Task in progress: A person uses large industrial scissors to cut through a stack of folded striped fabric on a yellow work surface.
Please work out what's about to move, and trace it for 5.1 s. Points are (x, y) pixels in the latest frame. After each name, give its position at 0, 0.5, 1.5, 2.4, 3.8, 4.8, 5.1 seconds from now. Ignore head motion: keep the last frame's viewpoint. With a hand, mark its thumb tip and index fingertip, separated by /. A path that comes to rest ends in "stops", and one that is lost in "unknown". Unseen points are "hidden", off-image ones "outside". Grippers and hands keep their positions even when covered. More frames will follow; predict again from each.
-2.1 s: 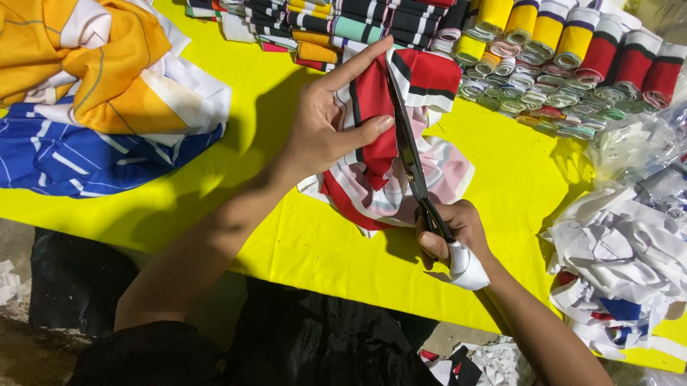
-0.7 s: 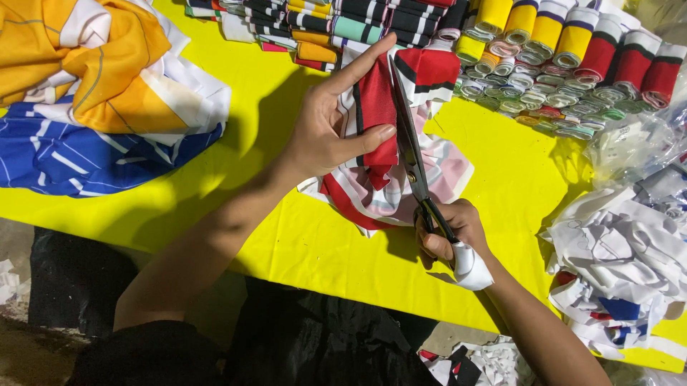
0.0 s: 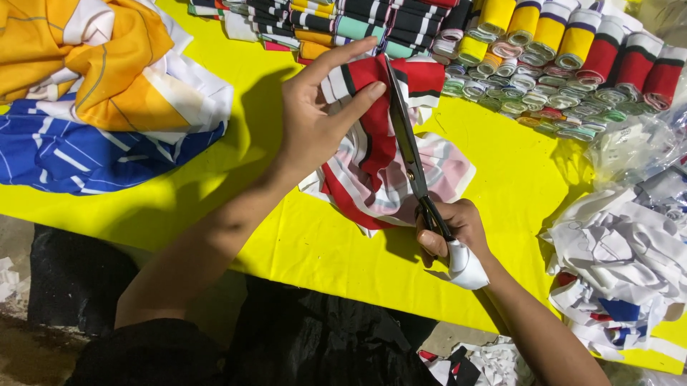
left hand: (381, 87)/(372, 42) (389, 104)/(387, 47) (384, 98)/(385, 45) (377, 83)/(383, 45) (404, 132)/(378, 50) stops
right hand: (418, 235)/(418, 241) (426, 244)/(421, 244) (421, 234)/(423, 243) (427, 244)/(422, 246) (437, 247)/(419, 242) (426, 243)/(416, 244) (420, 240)/(417, 246)

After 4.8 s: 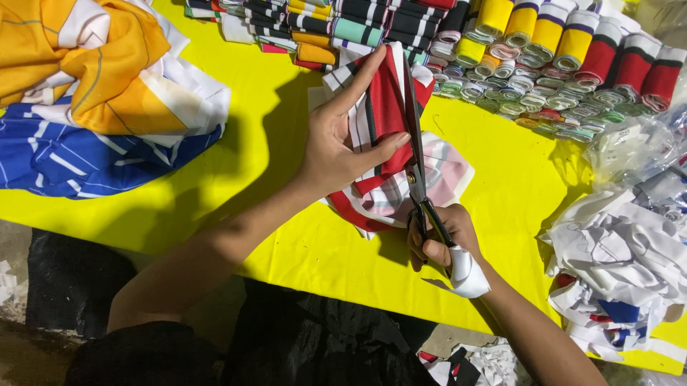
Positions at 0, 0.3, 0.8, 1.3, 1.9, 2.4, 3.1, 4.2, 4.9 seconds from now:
left hand: (407, 136)/(379, 53) (408, 137)/(379, 55) (407, 139)/(378, 54) (408, 141)/(380, 56) (410, 146)/(385, 59) (378, 102)/(377, 57) (395, 125)/(371, 42) (401, 129)/(373, 40) (381, 100)/(341, 20)
right hand: (425, 246)/(415, 247) (419, 243)/(416, 249) (417, 239)/(414, 247) (418, 233)/(414, 244) (422, 234)/(419, 243) (417, 234)/(418, 246) (419, 244)/(418, 247) (414, 236)/(416, 242) (417, 243)/(421, 248)

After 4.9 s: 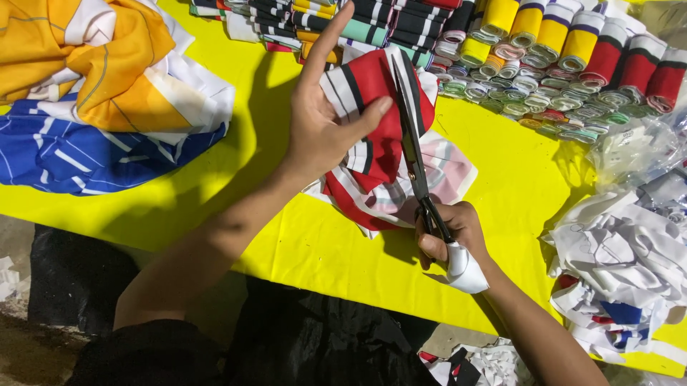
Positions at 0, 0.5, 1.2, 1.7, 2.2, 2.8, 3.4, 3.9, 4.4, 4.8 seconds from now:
left hand: (387, 98)/(348, 18) (397, 111)/(362, 24) (399, 119)/(365, 26) (397, 116)/(361, 23) (387, 93)/(367, 30) (395, 107)/(361, 23) (395, 114)/(363, 27) (395, 116)/(365, 28) (396, 121)/(370, 30) (379, 94)/(376, 52)

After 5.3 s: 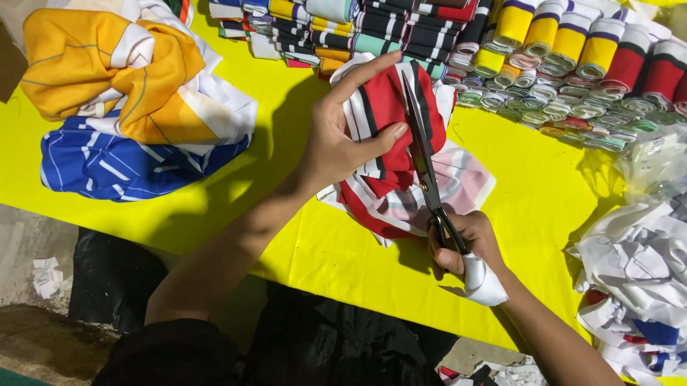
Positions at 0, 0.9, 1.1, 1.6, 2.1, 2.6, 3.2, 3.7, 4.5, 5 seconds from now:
left hand: (403, 124)/(394, 57) (409, 123)/(393, 55) (409, 124)/(391, 55) (410, 126)/(389, 50) (414, 131)/(393, 52) (416, 130)/(392, 50) (418, 137)/(398, 54) (419, 138)/(396, 53) (419, 140)/(396, 50) (403, 109)/(371, 39)

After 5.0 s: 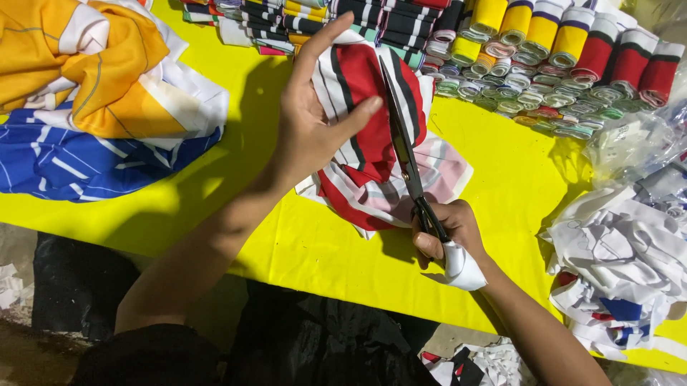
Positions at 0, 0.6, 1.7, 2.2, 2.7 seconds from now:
left hand: (378, 99)/(343, 24) (387, 117)/(354, 28) (366, 87)/(349, 31) (385, 109)/(330, 12) (389, 120)/(370, 35)
right hand: (415, 237)/(415, 243) (416, 244)/(415, 244) (417, 242)/(412, 244) (420, 246)/(413, 247) (424, 248)/(410, 244)

